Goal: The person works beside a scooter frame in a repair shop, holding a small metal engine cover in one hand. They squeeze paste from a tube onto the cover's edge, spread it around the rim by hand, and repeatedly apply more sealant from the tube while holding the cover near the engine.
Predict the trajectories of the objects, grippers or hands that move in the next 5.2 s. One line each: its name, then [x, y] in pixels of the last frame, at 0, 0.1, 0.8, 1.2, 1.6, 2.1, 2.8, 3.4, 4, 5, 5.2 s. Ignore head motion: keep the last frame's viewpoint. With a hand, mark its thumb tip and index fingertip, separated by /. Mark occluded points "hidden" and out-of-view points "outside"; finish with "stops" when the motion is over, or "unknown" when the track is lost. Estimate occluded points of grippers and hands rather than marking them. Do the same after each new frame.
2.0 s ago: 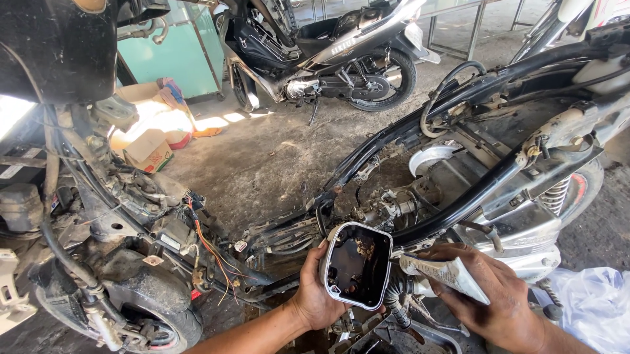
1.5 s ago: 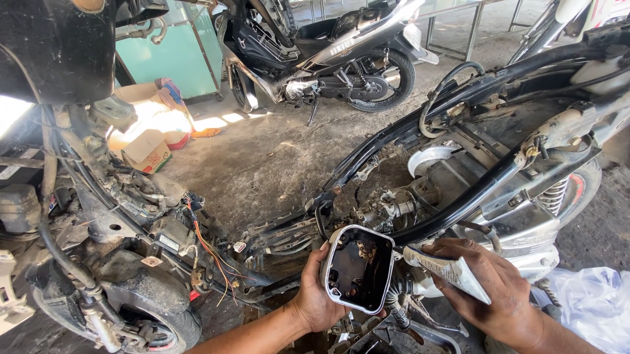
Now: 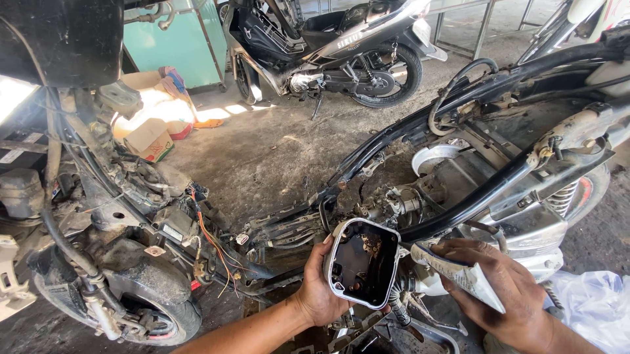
small metal engine cover: [363, 263] [364, 264] [360, 259] [358, 259] [358, 255] [357, 252] [358, 249] [359, 248] [365, 251] stops
sealant tube: [459, 275] [460, 275] [452, 289] [453, 285] [448, 302] [443, 311] [438, 314] [432, 311] [415, 310] [403, 304] [396, 308]
right hand: [445, 276]/[457, 251] [444, 276]/[456, 250] [440, 296]/[448, 262] [442, 289]/[452, 257] [434, 305]/[442, 276] [430, 312]/[437, 287] [427, 317]/[433, 289] [421, 316]/[427, 285] [401, 313]/[411, 284] [387, 309]/[397, 280] [388, 309]/[392, 281]

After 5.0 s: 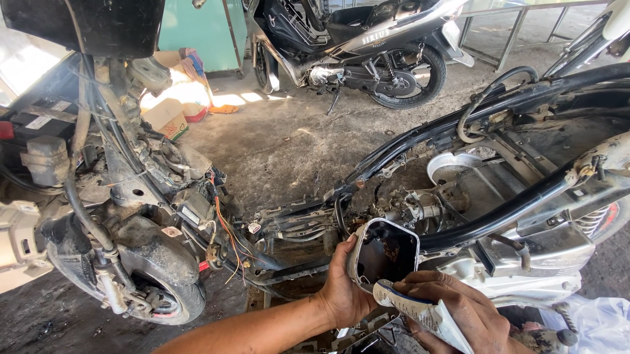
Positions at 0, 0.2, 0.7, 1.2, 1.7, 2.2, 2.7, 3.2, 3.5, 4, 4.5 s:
small metal engine cover: [384, 257] [386, 257] [386, 259] [387, 260] [389, 268] [389, 275] [379, 273] [380, 270] [378, 268] [367, 264] [364, 255]
sealant tube: [423, 315] [416, 318] [421, 310] [423, 301] [425, 290] [433, 275] [535, 244] [503, 295] [482, 328] [473, 318] hidden
left hand: [349, 236]/[397, 250] [350, 235]/[402, 255] [353, 236]/[401, 256] [353, 237]/[402, 255] [356, 239]/[407, 260] [360, 243]/[408, 259] [349, 242]/[394, 255] [354, 238]/[387, 251] [348, 232]/[391, 243] [333, 228]/[392, 245] [332, 224]/[388, 237]
right hand: [405, 318]/[419, 289] [407, 317]/[414, 290] [405, 312]/[418, 285] [406, 299]/[422, 273] [408, 293]/[426, 266] [417, 272]/[437, 252] [513, 246]/[529, 225] [470, 345]/[451, 299] outside/[449, 319] [466, 336]/[453, 305] [430, 347]/[409, 321]

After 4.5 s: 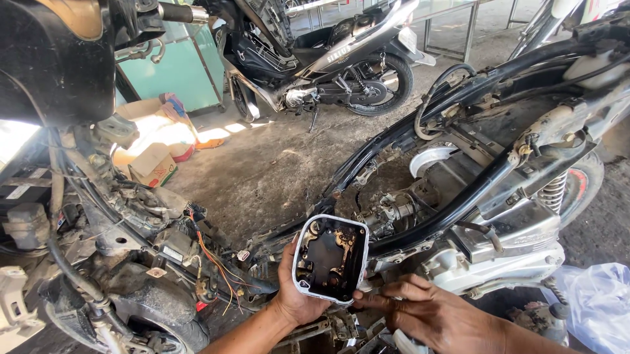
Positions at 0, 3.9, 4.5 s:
small metal engine cover: [330, 260] hidden [346, 311]
right hand: [398, 337]/[378, 315] [467, 345]/outside [437, 302]/[434, 301]

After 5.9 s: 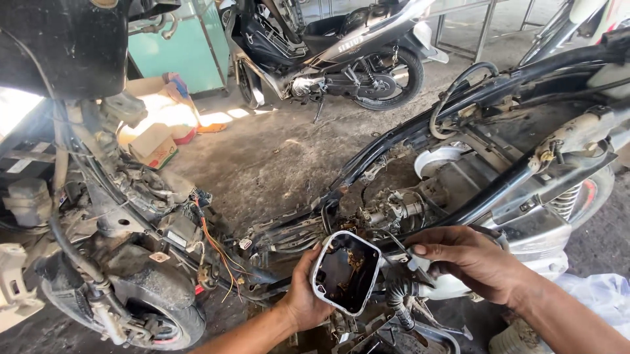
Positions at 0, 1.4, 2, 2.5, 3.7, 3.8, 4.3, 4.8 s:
small metal engine cover: [345, 272] [355, 280] [357, 279] [358, 276] [359, 275] [358, 274] [356, 271] [355, 268]
dark rubber gasket ring: [386, 267] [341, 278] [343, 278] [344, 275] [346, 273] [346, 273] [345, 266] [345, 258]
left hand: [315, 245]/[354, 252] [329, 245]/[375, 267] [328, 242]/[371, 262] [328, 240]/[375, 260] [325, 243]/[373, 262] [324, 242]/[373, 262] [325, 239]/[378, 258] [323, 237]/[379, 259]
right hand: [421, 249]/[410, 243] [403, 332]/[370, 296] [406, 327]/[371, 300] [403, 307]/[367, 291] [403, 316]/[368, 299] [408, 317]/[369, 296] [402, 294]/[366, 275] [410, 277]/[371, 260]

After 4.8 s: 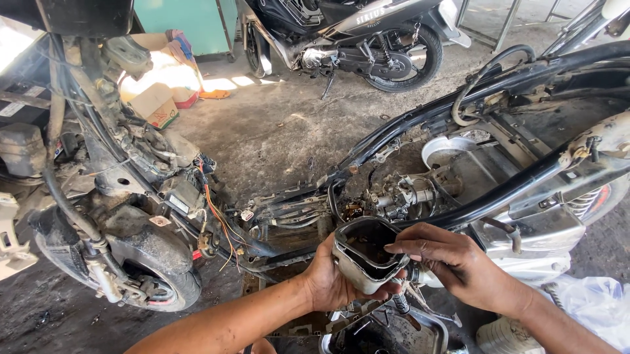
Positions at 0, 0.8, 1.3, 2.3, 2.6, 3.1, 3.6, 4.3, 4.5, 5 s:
small metal engine cover: [369, 255] [371, 257] [372, 257] [372, 248] [368, 241] [365, 242] [367, 244] [365, 244] [365, 247] [364, 254]
left hand: [338, 219]/[396, 247] [340, 225]/[393, 249] [336, 219]/[387, 242] [334, 220]/[385, 235] [329, 217]/[378, 231] [326, 220]/[370, 229] [330, 226]/[370, 236] [332, 229]/[360, 229] [336, 232]/[358, 222] [341, 236]/[357, 219]
right hand: [429, 269]/[391, 248] [421, 288]/[392, 272] [421, 302]/[386, 282] [400, 300]/[382, 277] [385, 288]/[375, 261] [380, 283]/[370, 257] [380, 288]/[367, 256] [375, 293]/[364, 262] [372, 292]/[365, 257] [379, 283]/[374, 262]

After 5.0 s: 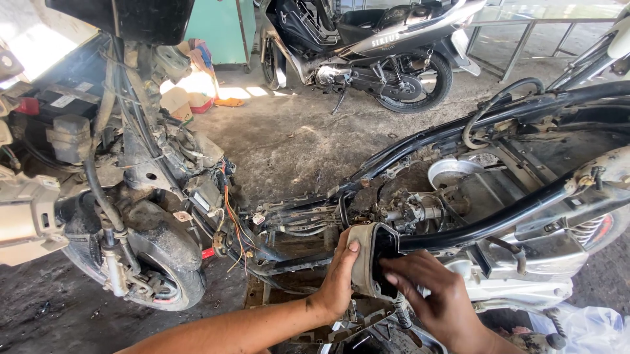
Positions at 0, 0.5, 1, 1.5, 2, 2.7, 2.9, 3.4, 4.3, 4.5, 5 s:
small metal engine cover: [372, 261] [391, 281] [390, 282] [395, 287] [383, 294] [380, 296] [379, 291] [378, 286] [383, 291] [374, 282] [368, 272]
dark rubber gasket ring: [386, 260] [406, 282] [405, 284] [411, 290] [387, 302] [380, 296] [379, 291] [378, 286] [385, 292] [374, 282] [366, 271]
left hand: [352, 241]/[366, 227] [377, 256]/[390, 240] [383, 266]/[392, 241] [388, 283]/[400, 244] [363, 270]/[397, 254] [356, 253]/[389, 264] [358, 251]/[388, 260] [358, 245]/[388, 255] [363, 250]/[389, 271] [354, 244]/[387, 262] [346, 229]/[396, 258]
right hand: [387, 289]/[383, 268] [399, 279]/[389, 276] [405, 276]/[391, 282] [415, 272]/[401, 290] [412, 279]/[413, 266] [415, 269]/[397, 244] [413, 268]/[396, 250] [417, 266]/[397, 257] [416, 255]/[393, 250] [415, 254]/[398, 249] [408, 264]/[393, 248]

